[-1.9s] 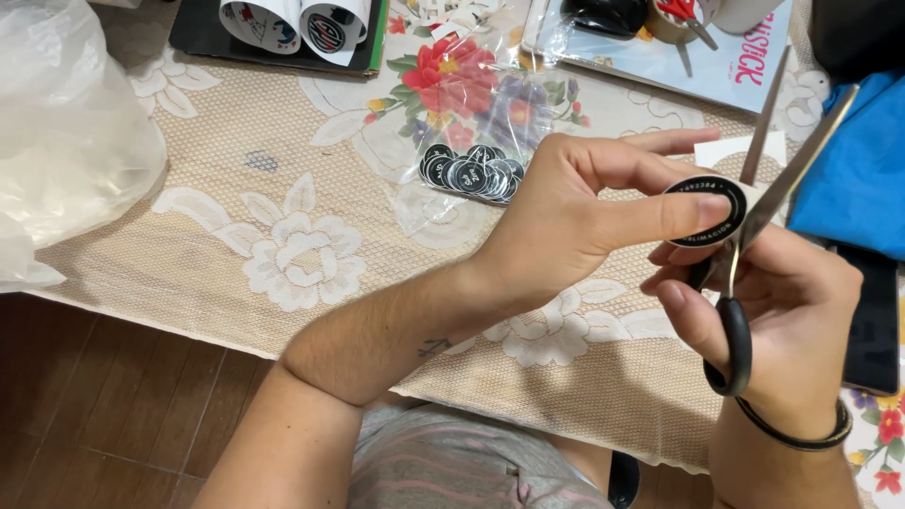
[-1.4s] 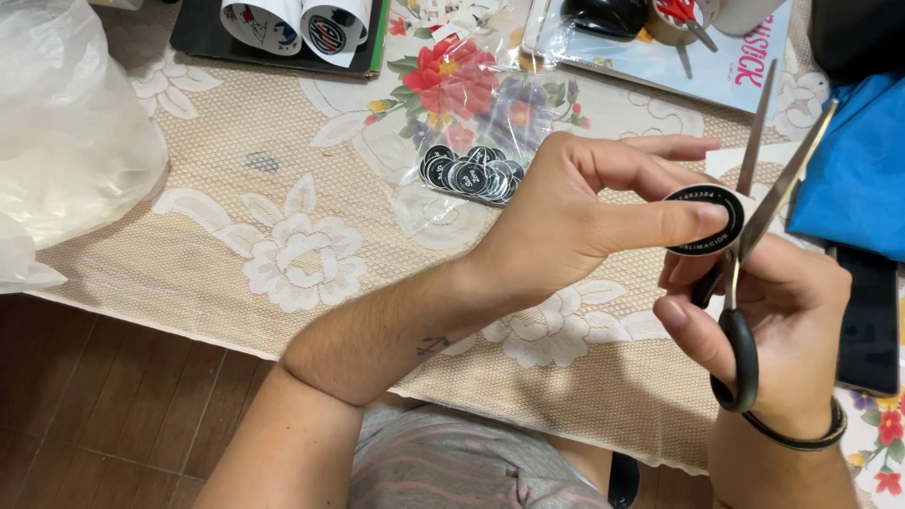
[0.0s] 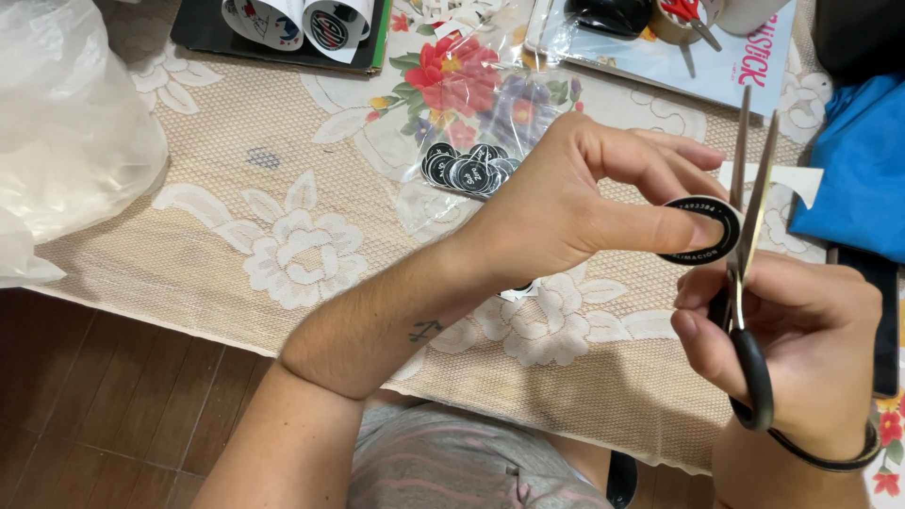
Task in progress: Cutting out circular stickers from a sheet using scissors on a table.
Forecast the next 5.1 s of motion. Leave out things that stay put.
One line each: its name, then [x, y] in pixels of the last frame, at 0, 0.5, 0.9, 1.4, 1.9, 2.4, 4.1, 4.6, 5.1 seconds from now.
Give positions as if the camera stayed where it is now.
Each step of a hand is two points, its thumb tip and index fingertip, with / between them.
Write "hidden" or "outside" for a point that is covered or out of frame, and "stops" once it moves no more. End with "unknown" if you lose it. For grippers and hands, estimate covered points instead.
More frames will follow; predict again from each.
black-handled scissors: [737, 276] [737, 277] [740, 256] [742, 267] [739, 269] [738, 276] [822, 282] hidden hidden
round black sticker: [699, 230] [694, 232] [713, 207] [713, 229] [707, 231] [700, 234] [688, 220] [742, 261] [786, 267]
white backing paper scrap: [785, 178] [795, 177] [787, 145] [793, 169] [801, 183] [805, 187] [734, 241] hidden hidden
left hand: [711, 238]/[710, 227] [707, 242]/[711, 224] [725, 204]/[726, 200] [726, 229]/[725, 225] [719, 236]/[722, 227] [718, 238]/[711, 236] [706, 228]/[701, 222] [744, 268]/[742, 265] [797, 276]/[777, 276]
right hand: [675, 309]/[692, 308] [680, 309]/[693, 308] [668, 285]/[688, 281] [670, 297]/[693, 308] [677, 306]/[698, 309] [677, 312]/[698, 308] [735, 305]/[749, 286] unknown

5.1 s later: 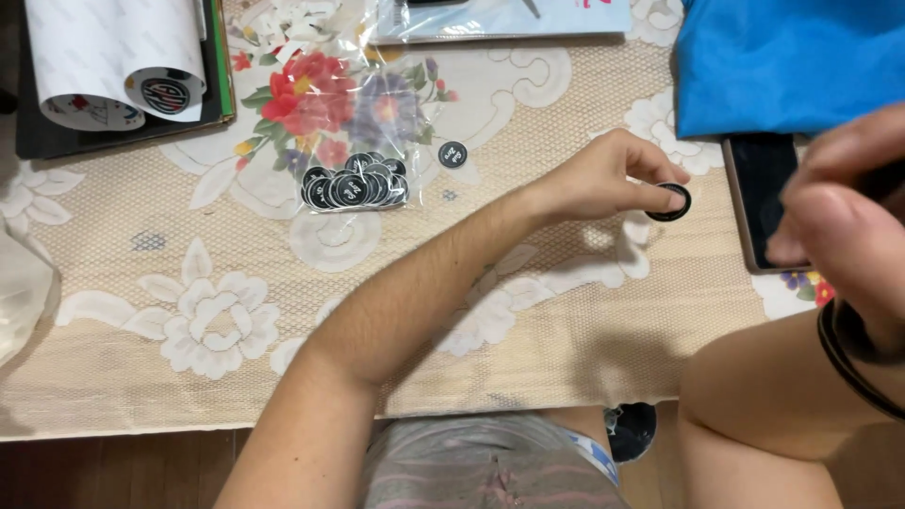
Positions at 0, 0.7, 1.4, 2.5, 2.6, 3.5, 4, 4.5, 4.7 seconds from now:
black-handled scissors: hidden [586, 202] [727, 149] [591, 196] [545, 230] [465, 274] [500, 247] [516, 251] [528, 247]
round black sticker: [667, 201] [510, 261] [472, 166] [447, 166] stops
round black sticker on white backing: [439, 279] [439, 279] [439, 279] [441, 273] [434, 274] [413, 282] [433, 280] [457, 257] [470, 263]
white backing paper scrap: hidden [520, 231] [661, 155] [622, 193] stops
left hand: [686, 205]/[671, 210] [525, 264]/[527, 253] [490, 171]/[483, 169] [447, 300]/[438, 261] [436, 288]/[432, 259] [456, 268]/[457, 235] [418, 292]/[412, 268] [449, 265]/[449, 259] [463, 273]/[462, 264]
right hand: [806, 183]/[796, 168] [539, 235]/[562, 219] [679, 166]/[699, 160] [549, 239]/[571, 198] [508, 255]/[531, 216] [476, 317]/[466, 279] [490, 291]/[483, 249] [498, 286]/[512, 258] [497, 277]/[514, 258]

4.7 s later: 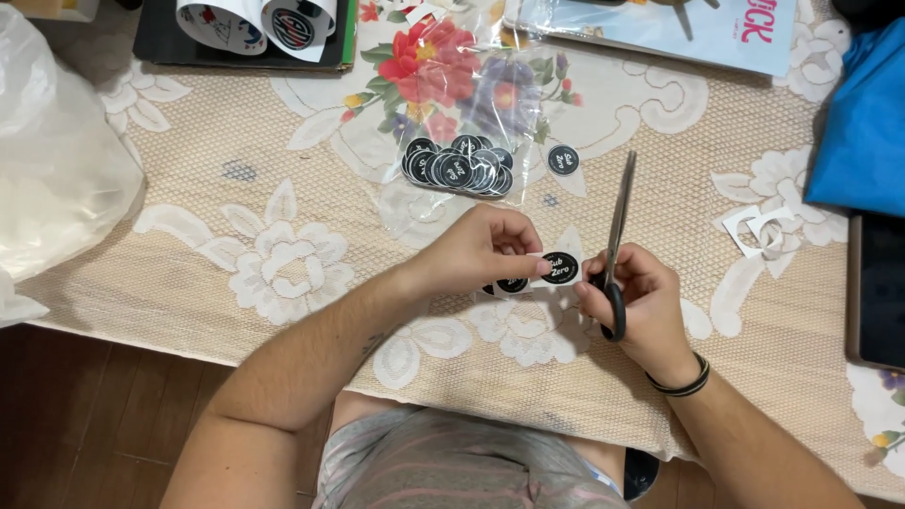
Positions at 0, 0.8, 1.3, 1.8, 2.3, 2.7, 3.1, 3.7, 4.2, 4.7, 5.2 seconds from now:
black-handled scissors: [611, 262] [621, 259] [598, 269] [631, 273] [688, 229] [677, 224] [673, 207] [676, 215] stops
round black sticker on white backing: [559, 267] [562, 267] [565, 273] [575, 240] [682, 161] [669, 150] [648, 122] [657, 143] stops
left hand: [545, 275]/[544, 266] [551, 275]/[559, 265] [578, 281]/[579, 274] [588, 243]/[583, 236] [698, 158]/[693, 181] [684, 152]/[690, 150] [668, 122]/[616, 156] [672, 143]/[644, 168] [677, 146]/[643, 180] [679, 147]/[642, 180] [673, 148]/[638, 173]
right hand: [571, 286]/[591, 270] [577, 274]/[602, 261] [556, 293]/[576, 274] [575, 288]/[599, 277] [612, 264]/[636, 253] [608, 254]/[678, 164] [614, 278]/[635, 188] [615, 296]/[626, 225] [616, 296]/[626, 236] [618, 284]/[631, 237] [621, 283]/[636, 237]

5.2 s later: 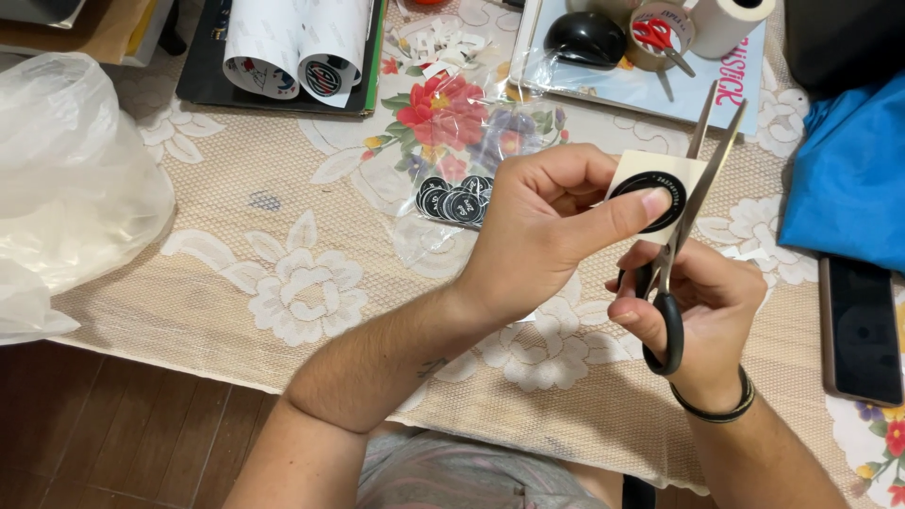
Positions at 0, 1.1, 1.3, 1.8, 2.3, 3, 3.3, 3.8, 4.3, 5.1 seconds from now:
left hand: [659, 200]/[632, 218] [667, 193]/[632, 228] [658, 188]/[638, 220] [662, 197]/[652, 220] [657, 195]/[652, 201] [659, 193]/[653, 204] [670, 201]/[656, 232] [673, 213]/[665, 232] [674, 214]/[665, 232] [655, 219]/[652, 223]
right hand: [618, 309]/[630, 271] [610, 297]/[631, 262] [608, 296]/[623, 262] [609, 299]/[624, 256] [613, 297]/[629, 257] [607, 302]/[641, 243] [615, 316]/[623, 284] [618, 313]/[633, 284] [619, 315]/[634, 288] [609, 317]/[635, 295]

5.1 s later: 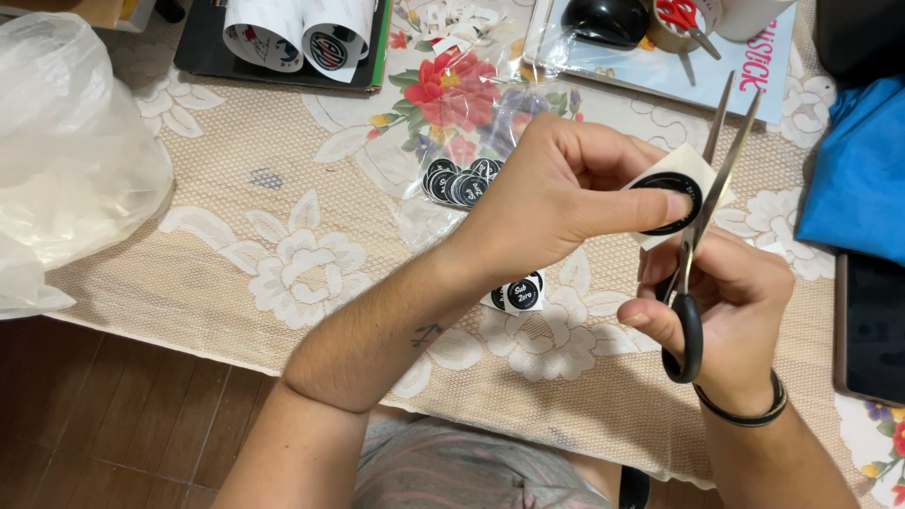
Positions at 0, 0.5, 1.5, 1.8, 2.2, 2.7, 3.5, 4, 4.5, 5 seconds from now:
black-handled scissors: [687, 252] [678, 257] [703, 247] [703, 248] [700, 250] [694, 254] [682, 261] [708, 250] [705, 259] [703, 264]
round black sticker on white backing: [665, 202] [647, 208] [686, 205] [685, 206] [682, 204] [673, 202] [644, 211] [676, 190] [678, 218] [672, 219]
left hand: [683, 207]/[680, 211] [669, 212]/[654, 234] [703, 204]/[691, 221] [700, 206]/[693, 212] [699, 205]/[701, 205] [690, 205]/[685, 200] [665, 217]/[655, 212] [695, 197]/[648, 236] [701, 224]/[676, 252] [689, 226]/[688, 228]
right hand: [626, 310]/[652, 287] [617, 316]/[647, 292] [640, 303]/[656, 273] [641, 302]/[660, 275] [640, 305]/[658, 276] [627, 305]/[654, 288] [613, 324]/[646, 299] [633, 307]/[662, 284] [637, 309]/[662, 285] [630, 317]/[660, 298]

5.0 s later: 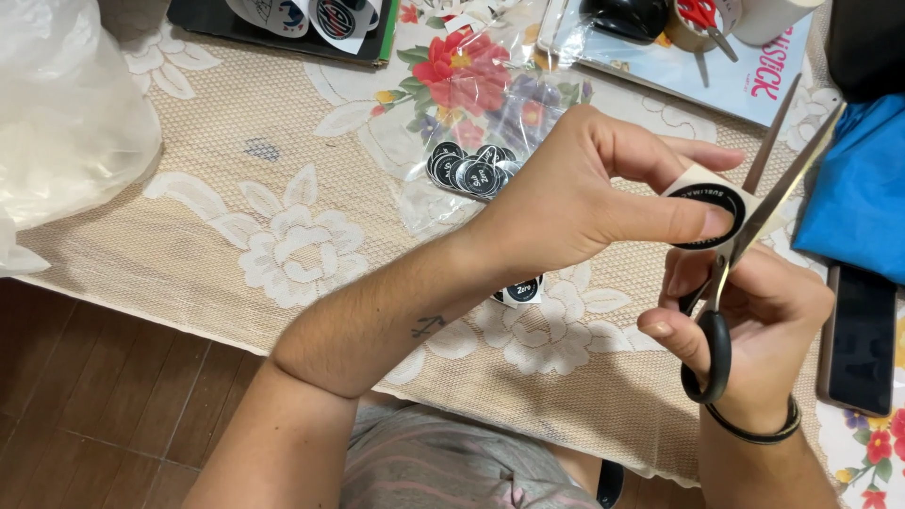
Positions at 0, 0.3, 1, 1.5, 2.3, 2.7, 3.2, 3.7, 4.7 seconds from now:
black-handled scissors: [723, 266] [715, 266] [732, 260] [735, 252] [731, 258] [732, 262] [729, 268] [732, 257] [731, 268]
round black sticker on white backing: [704, 216] [692, 216] [717, 200] [728, 197] [724, 205] [720, 206] [710, 210] [729, 198] [718, 216]
left hand: [723, 224]/[720, 227] [710, 227]/[683, 242] [736, 217]/[740, 209] [735, 198]/[731, 214] [737, 209]/[728, 221] [730, 216]/[733, 208] [722, 222]/[729, 211] [738, 198]/[743, 199] [732, 223]/[722, 231]
right hand: [645, 315]/[672, 298] [637, 321]/[669, 299] [645, 310]/[677, 287] [659, 290]/[682, 276] [652, 300]/[684, 290] [649, 306]/[685, 295] [650, 319]/[684, 304] [651, 302]/[677, 283] [650, 313]/[684, 305]

